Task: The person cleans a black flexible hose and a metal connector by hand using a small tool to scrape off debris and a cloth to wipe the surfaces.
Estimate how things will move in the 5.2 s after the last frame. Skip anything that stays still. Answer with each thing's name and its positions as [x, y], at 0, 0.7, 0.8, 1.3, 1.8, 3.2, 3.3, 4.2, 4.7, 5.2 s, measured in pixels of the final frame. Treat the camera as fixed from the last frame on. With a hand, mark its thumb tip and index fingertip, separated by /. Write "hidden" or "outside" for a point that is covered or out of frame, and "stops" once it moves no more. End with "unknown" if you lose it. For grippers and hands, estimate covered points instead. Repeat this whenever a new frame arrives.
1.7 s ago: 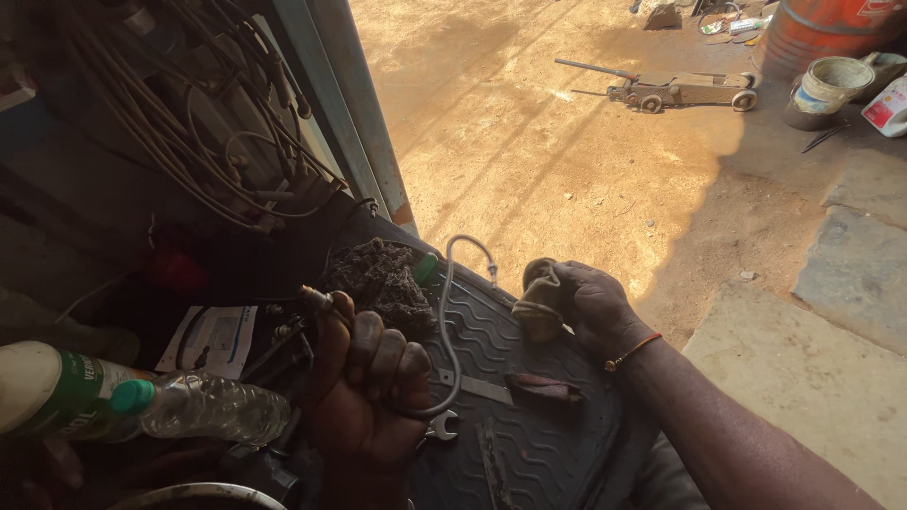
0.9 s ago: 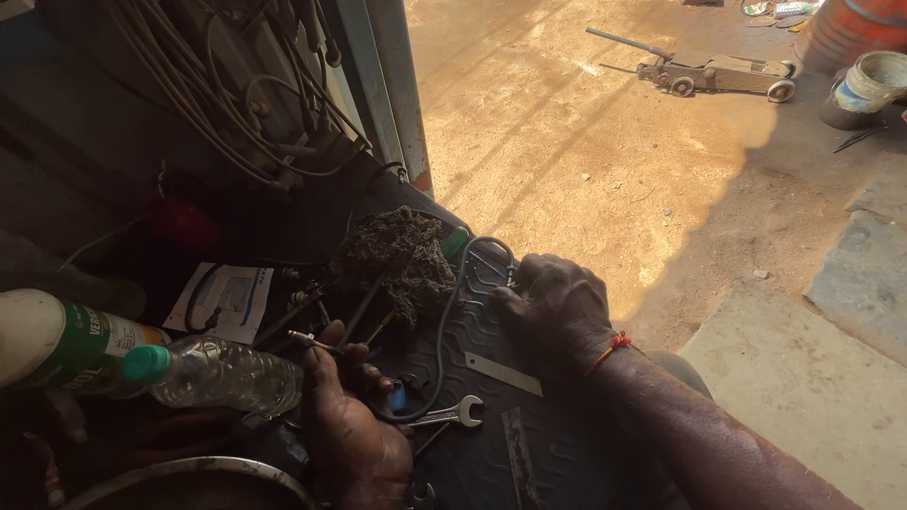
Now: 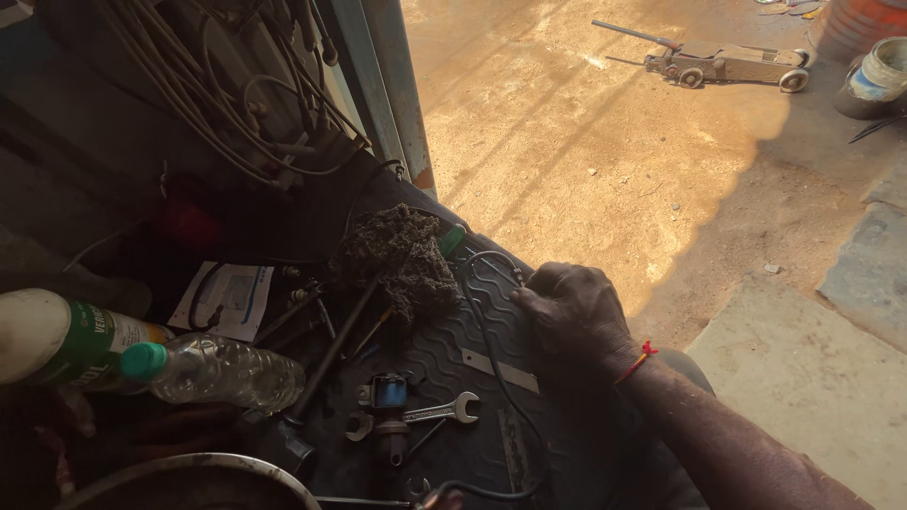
black flexible hose with metal connectors: [499, 375] [516, 413] [514, 406] [631, 329] [627, 312] [597, 289] [604, 282] [633, 271] [616, 278] [620, 267]
dirty yellowish cloth: hidden [543, 375] [543, 372] [664, 307] [701, 268] [567, 233] [579, 223] [429, 316] [379, 409] [379, 409]
dark flat metal scraper blade: [513, 450] [513, 450] [513, 450] [513, 450] [513, 450] [513, 450] [513, 450] [513, 450] [508, 425] [529, 452]
left hand: [409, 470]/[405, 444] [475, 279]/[475, 287] [472, 270]/[475, 290] [465, 273]/[479, 287] [489, 274]/[497, 276] [482, 267]/[484, 267] [482, 266]/[485, 266] [467, 268]/[496, 261] [496, 275]/[492, 272] [503, 277]/[500, 274]
right hand: [513, 290]/[525, 296] [502, 316]/[518, 316] [503, 315]/[518, 314] [700, 261]/[688, 270] [749, 238]/[723, 225] [583, 171]/[576, 181] [593, 171]/[583, 181] [458, 272]/[429, 281] [526, 473]/[521, 454] [560, 465]/[546, 445]

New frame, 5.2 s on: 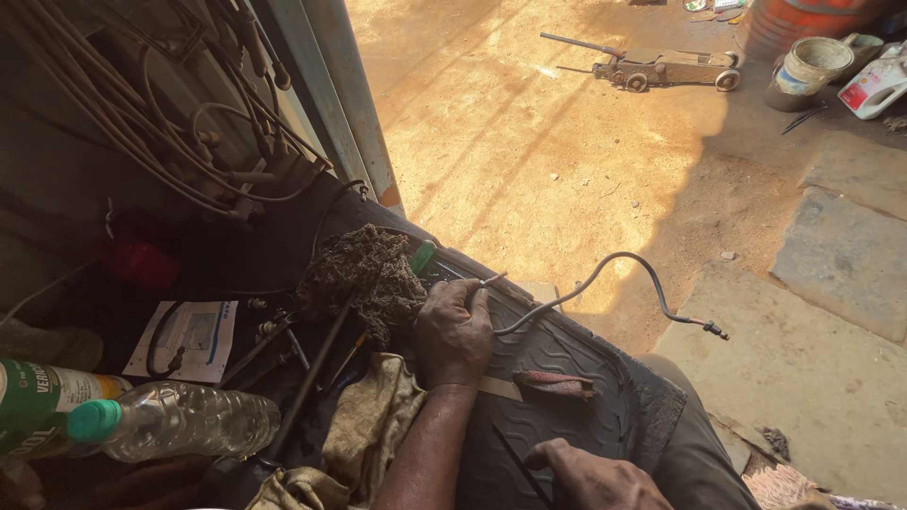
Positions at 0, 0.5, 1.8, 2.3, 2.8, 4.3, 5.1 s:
dark flat metal scraper blade: [522, 465] [538, 285] [506, 296] [511, 285] [489, 274] [506, 286] [497, 274]
right hand: [553, 476]/[538, 456] [576, 312]/[560, 287] [520, 332]/[516, 302] [529, 314]/[524, 295] [500, 311]/[504, 286] [524, 314]/[520, 300] [515, 305]/[512, 290]

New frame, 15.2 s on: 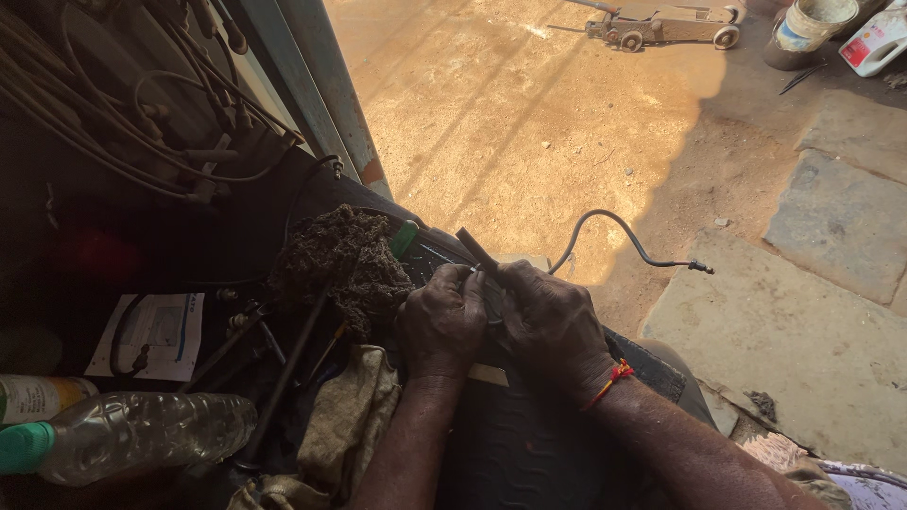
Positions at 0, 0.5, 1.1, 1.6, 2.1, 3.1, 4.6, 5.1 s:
dark flat metal scraper blade: [479, 254] [481, 254] [580, 299] [499, 274] [493, 280] [490, 277] stops
right hand: [492, 293]/[494, 272] [495, 295]/[498, 279] [616, 341]/[623, 310] [528, 305]/[523, 276] [503, 328]/[513, 286] [495, 332]/[506, 284] stops

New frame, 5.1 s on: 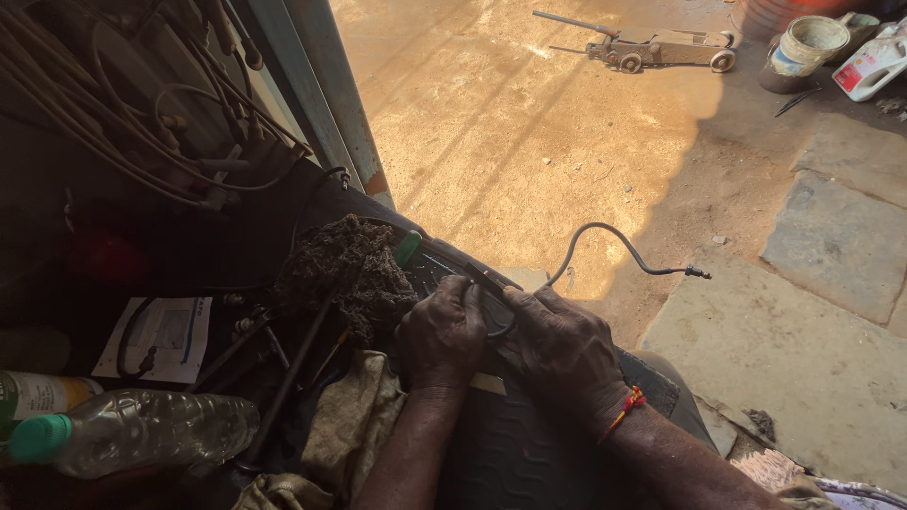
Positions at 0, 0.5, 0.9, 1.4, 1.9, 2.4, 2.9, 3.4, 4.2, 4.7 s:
dark flat metal scraper blade: [489, 283] [488, 282] [488, 281] [492, 283] [490, 283] [483, 264] [501, 286] [482, 277] [508, 288] [510, 278]
right hand: [492, 336]/[509, 289] [487, 335]/[505, 288] [486, 331]/[505, 286] [490, 333]/[509, 288] [490, 332]/[506, 285] [504, 291]/[500, 265] [532, 315]/[522, 288] [505, 319]/[499, 281] [538, 311]/[526, 286] [545, 311]/[530, 284]

